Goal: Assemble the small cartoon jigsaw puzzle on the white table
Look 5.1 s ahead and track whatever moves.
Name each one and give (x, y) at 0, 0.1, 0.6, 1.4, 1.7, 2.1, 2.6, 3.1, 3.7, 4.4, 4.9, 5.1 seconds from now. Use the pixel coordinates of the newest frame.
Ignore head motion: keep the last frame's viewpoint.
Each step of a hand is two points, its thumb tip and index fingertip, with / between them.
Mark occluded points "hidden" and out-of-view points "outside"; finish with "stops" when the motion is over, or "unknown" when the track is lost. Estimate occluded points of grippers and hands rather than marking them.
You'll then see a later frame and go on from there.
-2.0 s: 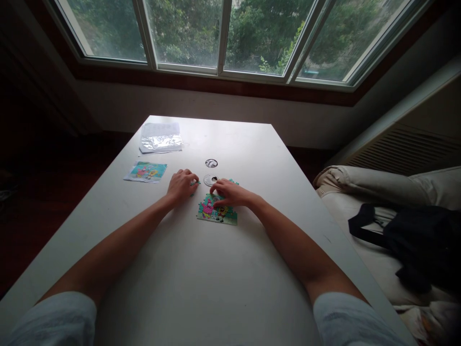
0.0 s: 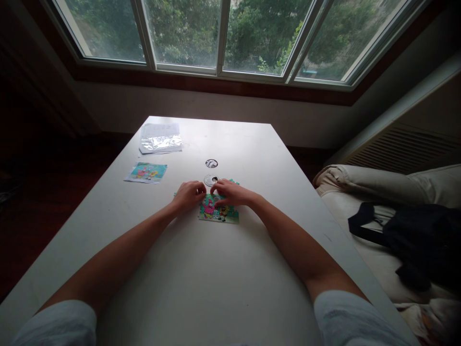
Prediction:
left hand: (204, 193)/(205, 194) (204, 193)/(205, 194) (188, 177)/(191, 178) (190, 196)/(196, 195) (193, 195)/(197, 197) (192, 196)/(195, 193) (195, 197)/(198, 195) (198, 197)/(200, 193) (201, 195)/(202, 194) (201, 193)/(202, 194) (204, 198)/(205, 198) (204, 196)/(205, 198)
right hand: (215, 206)/(212, 196) (215, 206)/(212, 196) (216, 206)/(212, 195) (216, 203)/(212, 195) (216, 203)/(212, 195) (216, 203)/(212, 195) (216, 202)/(212, 195) (216, 202)/(211, 195) (216, 202)/(212, 195) (225, 177)/(226, 179) (235, 169)/(234, 171) (230, 175)/(229, 174)

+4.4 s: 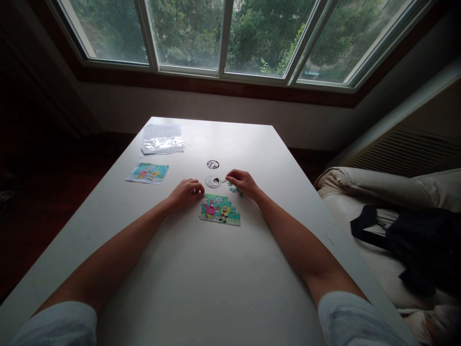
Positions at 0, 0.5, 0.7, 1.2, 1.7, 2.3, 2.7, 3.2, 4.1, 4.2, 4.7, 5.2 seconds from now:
small green patterned jigsaw piece: (224, 181) (224, 181) (224, 181) (224, 181) (223, 184) (209, 189) (209, 190) (207, 187) (215, 191) stops
left hand: (202, 194)/(203, 195) (206, 198)/(206, 199) (205, 197)/(206, 199) (206, 197)/(207, 197) (205, 196)/(210, 197) (205, 189)/(205, 189) (207, 191)/(211, 184) (202, 187)/(207, 183) (205, 200)/(207, 201) (205, 201)/(207, 202) stops
right hand: (227, 178)/(227, 180) (236, 170)/(236, 173) (231, 176)/(230, 176) (225, 184)/(223, 182) (225, 183)/(224, 183) (212, 193)/(214, 190) (212, 191)/(216, 190) (211, 200)/(214, 198) (220, 201)/(226, 199) stops

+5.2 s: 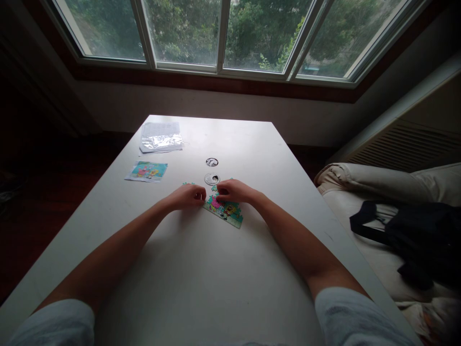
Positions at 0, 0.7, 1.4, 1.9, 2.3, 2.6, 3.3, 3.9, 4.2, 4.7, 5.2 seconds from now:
small green patterned jigsaw piece: (214, 188) (210, 191) (203, 192) stops
left hand: (203, 202)/(203, 202) (194, 181)/(195, 182) (190, 187)/(194, 185) (185, 184)/(188, 184) (191, 189)/(195, 186) (186, 182)/(191, 181) (180, 190)/(179, 189) (186, 183)/(185, 184) (187, 185)/(188, 184) (188, 182)/(189, 183) (191, 183)/(192, 182)
right hand: (219, 199)/(226, 196) (217, 200)/(220, 198) (211, 200)/(211, 197) (212, 199)/(212, 197) (212, 199)/(211, 197) (213, 199)/(212, 197) (223, 180)/(224, 181) (241, 185)/(241, 184) (235, 189)/(234, 185) (233, 186)/(229, 184) (229, 187)/(224, 183)

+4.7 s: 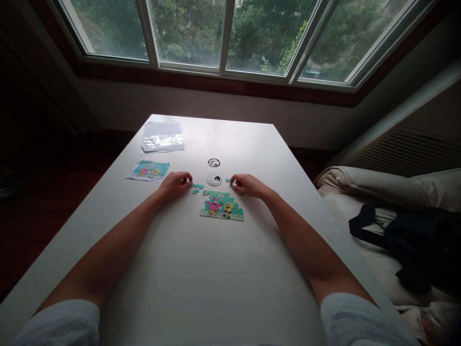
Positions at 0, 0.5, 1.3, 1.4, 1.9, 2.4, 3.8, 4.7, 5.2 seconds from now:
small teal jigsaw piece: (231, 184) (228, 184) (218, 183) (217, 183) (216, 187) (217, 191) (208, 195) stops
left hand: (191, 183)/(192, 183) (194, 183)/(195, 182) (208, 203)/(207, 193) (208, 203)/(207, 194) (206, 203)/(206, 193) (206, 203)/(206, 194) (206, 202)/(207, 193) stops
right hand: (235, 188)/(231, 186) (231, 188)/(227, 185) (218, 188)/(219, 182) (218, 188)/(219, 181) (219, 191)/(217, 185) (220, 193)/(218, 192) (210, 199)/(210, 196) (212, 199)/(209, 199) (227, 185)/(225, 188)

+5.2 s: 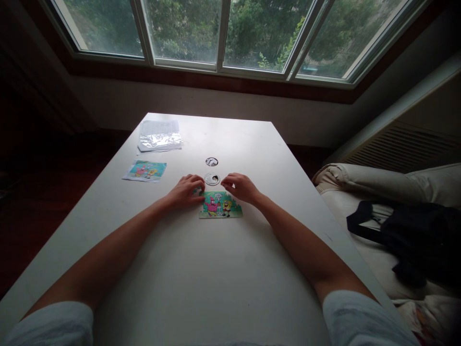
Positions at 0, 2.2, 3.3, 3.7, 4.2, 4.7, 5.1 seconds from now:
small teal jigsaw piece: hidden (239, 181) (239, 181) (240, 181) (240, 182) (229, 181) (206, 197)
left hand: (205, 199)/(205, 192) (201, 192)/(204, 191) (203, 202)/(206, 193) (203, 205)/(209, 191) (205, 199)/(210, 189) (199, 211)/(211, 187) (200, 210)/(209, 188)
right hand: (224, 185)/(223, 187) (239, 183)/(239, 181) (241, 184)/(239, 182) (243, 186)/(238, 182) (242, 187)/(240, 184) (230, 184)/(230, 182) (210, 200)/(207, 199)

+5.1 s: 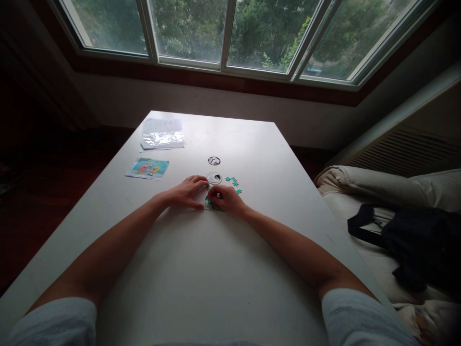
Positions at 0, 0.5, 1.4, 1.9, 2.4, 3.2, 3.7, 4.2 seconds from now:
right hand: (212, 198)/(210, 198) (211, 200)/(208, 201) (210, 202)/(207, 205) (242, 178)/(240, 177) (237, 180)/(233, 177) (238, 179)/(234, 176) (238, 184)/(239, 183) (238, 189)/(242, 185)

